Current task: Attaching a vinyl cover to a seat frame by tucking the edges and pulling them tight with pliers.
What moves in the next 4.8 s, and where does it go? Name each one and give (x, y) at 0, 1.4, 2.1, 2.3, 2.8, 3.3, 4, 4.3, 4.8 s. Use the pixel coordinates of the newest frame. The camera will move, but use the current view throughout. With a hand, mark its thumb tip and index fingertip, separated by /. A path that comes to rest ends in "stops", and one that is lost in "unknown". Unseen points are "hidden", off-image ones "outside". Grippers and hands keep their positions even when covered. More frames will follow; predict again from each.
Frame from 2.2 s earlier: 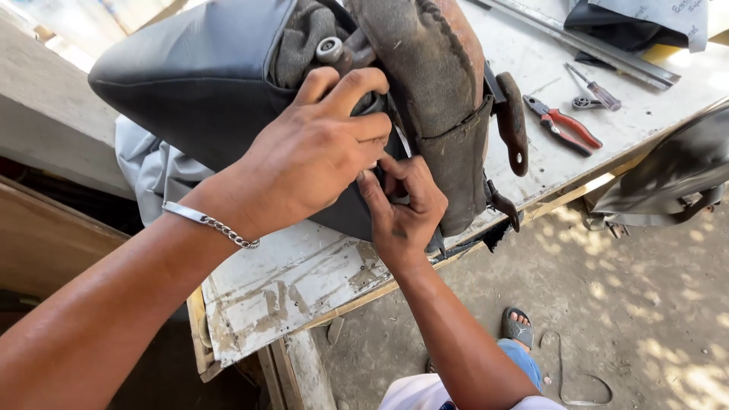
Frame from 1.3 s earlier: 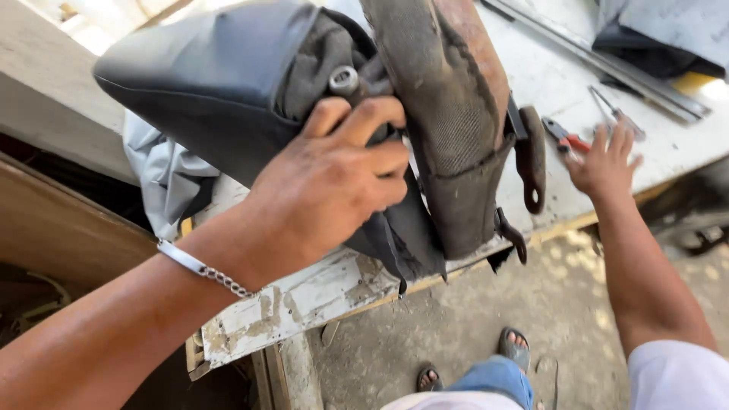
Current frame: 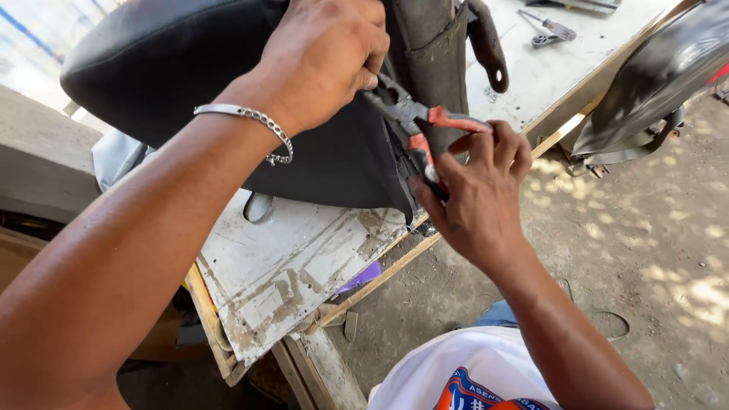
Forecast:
red and black handled pliers: (419, 123) (421, 121) (429, 116) (425, 116) (428, 138) (522, 73) (506, 90) stops
black vinyl seat cover: (228, 97) (234, 90) (226, 95) (223, 84) (221, 96) (320, 130) (320, 130) (320, 130) (327, 128)
left hand: (363, 70)/(361, 79) (366, 77)/(360, 84) (368, 61)/(368, 75) (371, 59)/(367, 75) (358, 48)/(377, 66) outside (437, 206)/(428, 211) (436, 217)/(420, 221) (424, 189)/(418, 197)
right hand: (415, 182)/(448, 182) (423, 168)/(456, 160) (431, 162)/(462, 143) (425, 161)/(457, 147) (423, 189)/(457, 184) (520, 83)/(539, 97) (461, 202)/(454, 192) (518, 143)/(520, 141) (432, 193)/(440, 184)

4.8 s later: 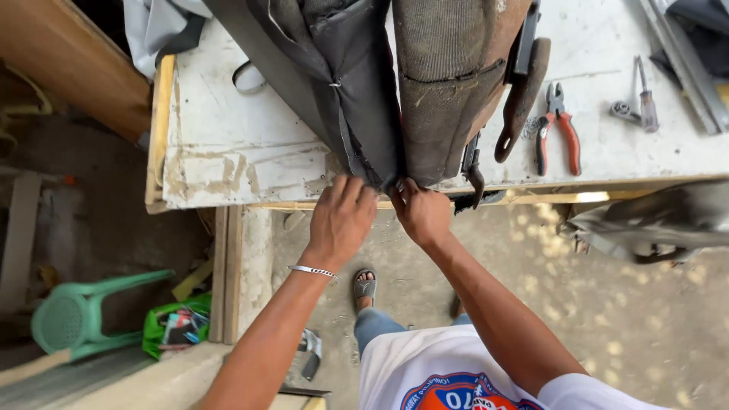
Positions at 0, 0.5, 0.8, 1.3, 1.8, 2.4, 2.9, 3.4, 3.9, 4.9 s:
black vinyl seat cover: (325, 74) (283, 32) (275, 29) (274, 14) (281, 7) (272, 8) (271, 14) (270, 10) (283, 19) (273, 5)
left hand: (373, 195)/(363, 198) (350, 195)/(368, 187) (361, 202)/(370, 196) (362, 199)/(367, 195) (362, 209)/(359, 199) (367, 198)/(361, 193) (346, 186)/(355, 181) (367, 193)/(357, 189) (383, 200)/(382, 194) (395, 183)/(390, 183)
right hand: (390, 195)/(404, 193) (350, 201)/(366, 196) (364, 200)/(370, 201) (367, 195)/(373, 193) (364, 203)/(369, 199) (353, 194)/(368, 194) (362, 195)/(366, 196) (364, 191)/(367, 191) (376, 192)/(375, 195) (374, 192)/(372, 202)

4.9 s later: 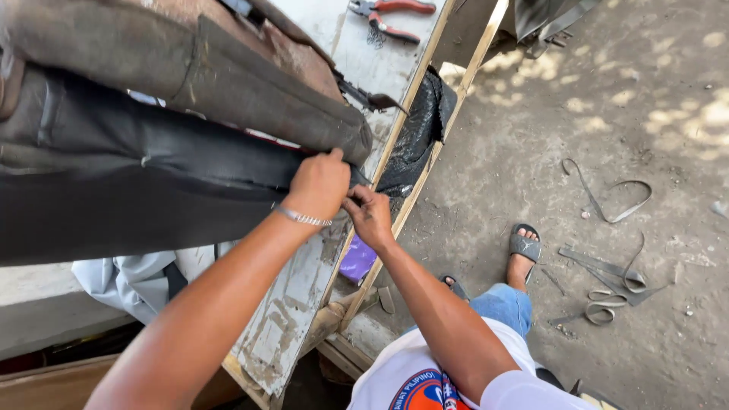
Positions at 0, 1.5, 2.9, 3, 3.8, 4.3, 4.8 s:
left hand: (340, 172)/(338, 177) (341, 188)/(334, 187) (336, 187)/(331, 190) (339, 188)/(332, 191) (333, 198)/(328, 198) (333, 190)/(330, 196) (335, 192)/(333, 192)
right hand: (337, 196)/(346, 202) (335, 203)/(340, 203) (339, 194)/(338, 194) stops

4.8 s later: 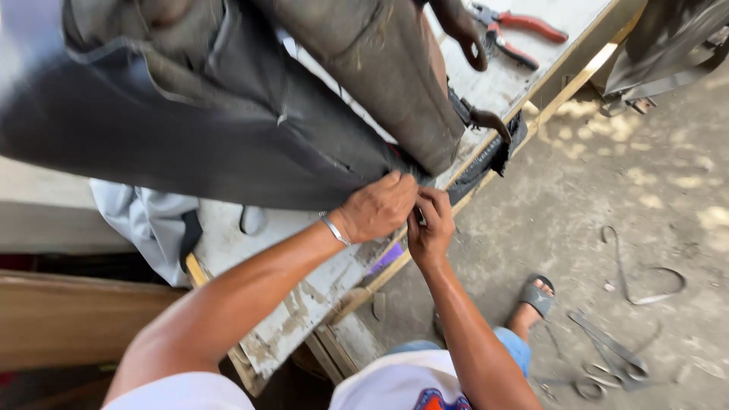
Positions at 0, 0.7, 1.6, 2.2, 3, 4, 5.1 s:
red and black handled pliers: (513, 28) (513, 28) (513, 28) (513, 28) (513, 28) (513, 28) (497, 18)
black vinyl seat cover: (205, 137) (257, 170) (310, 167) (292, 169) (263, 182) (251, 164) (288, 159)
right hand: (409, 201)/(411, 200) (503, 59)/(511, 59) outside (435, 189)/(436, 186) (407, 210)/(412, 196) (405, 209)/(410, 202) (516, 28)/(511, 16)

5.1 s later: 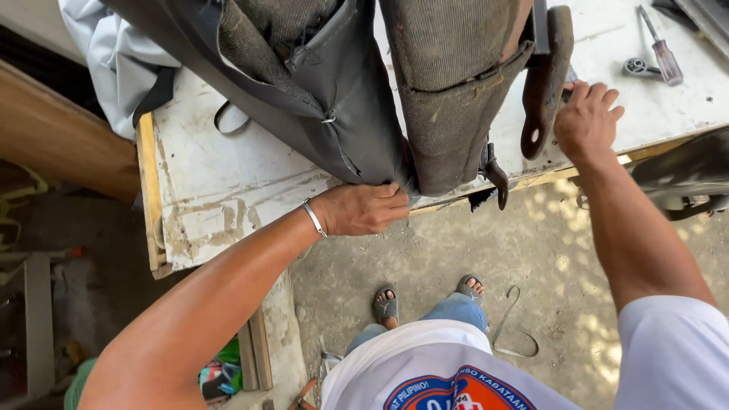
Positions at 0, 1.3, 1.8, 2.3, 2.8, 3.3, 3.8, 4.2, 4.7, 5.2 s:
red and black handled pliers: (569, 87) (414, 264) (412, 265) (404, 260) (407, 263) (403, 256) (402, 247) (549, 197) (617, 87) (601, 115)
black vinyl seat cover: (302, 97) (284, 141) (280, 131) (276, 135) (270, 129) (263, 116) (264, 123) (275, 84) (255, 99) (172, 65)
left hand: (391, 205)/(387, 211) (398, 207)/(383, 211) (393, 202)/(382, 211) (389, 196)/(384, 214) (387, 192)/(383, 213) (400, 205)/(385, 205) (402, 209)/(385, 210) (399, 211)/(384, 218) (386, 225)/(386, 221) (353, 212)/(358, 194)
right hand: (576, 103)/(580, 87) (395, 290)/(411, 276) (382, 284)/(406, 265) (383, 282)/(405, 258) (390, 281)/(407, 268) (400, 274)/(410, 259) (406, 268)/(414, 255) (546, 238)/(558, 231) (612, 116)/(618, 104) (365, 202)/(378, 195)

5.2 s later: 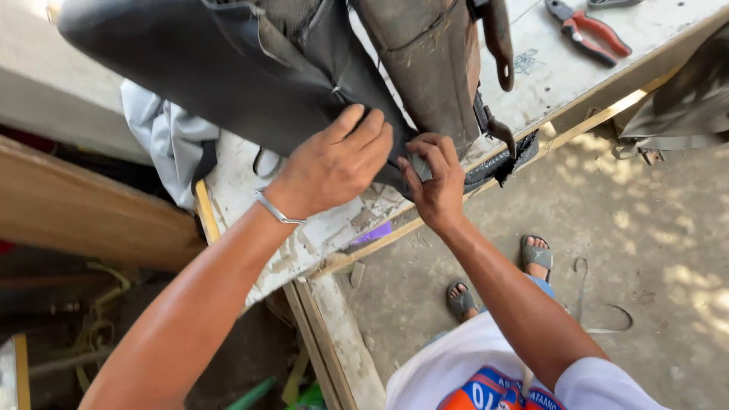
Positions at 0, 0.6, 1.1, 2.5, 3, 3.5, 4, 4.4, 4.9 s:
black vinyl seat cover: (239, 80) (224, 72) (225, 69) (238, 75) (229, 77) (225, 72) (221, 77) (229, 72) (246, 72)
left hand: (388, 151)/(388, 139) (398, 147)/(389, 143) (380, 164)/(380, 158) (383, 159)/(376, 157) (380, 158)/(376, 158) (390, 151)/(381, 151) (390, 143)/(388, 143) stops
right hand: (397, 160)/(406, 149) (399, 156)/(400, 144) (394, 174)/(390, 154) (384, 163)/(385, 161) (381, 166)/(382, 161) (390, 155)/(387, 158) (388, 152)/(387, 156) (386, 153)/(392, 151) (524, 108)/(526, 106)

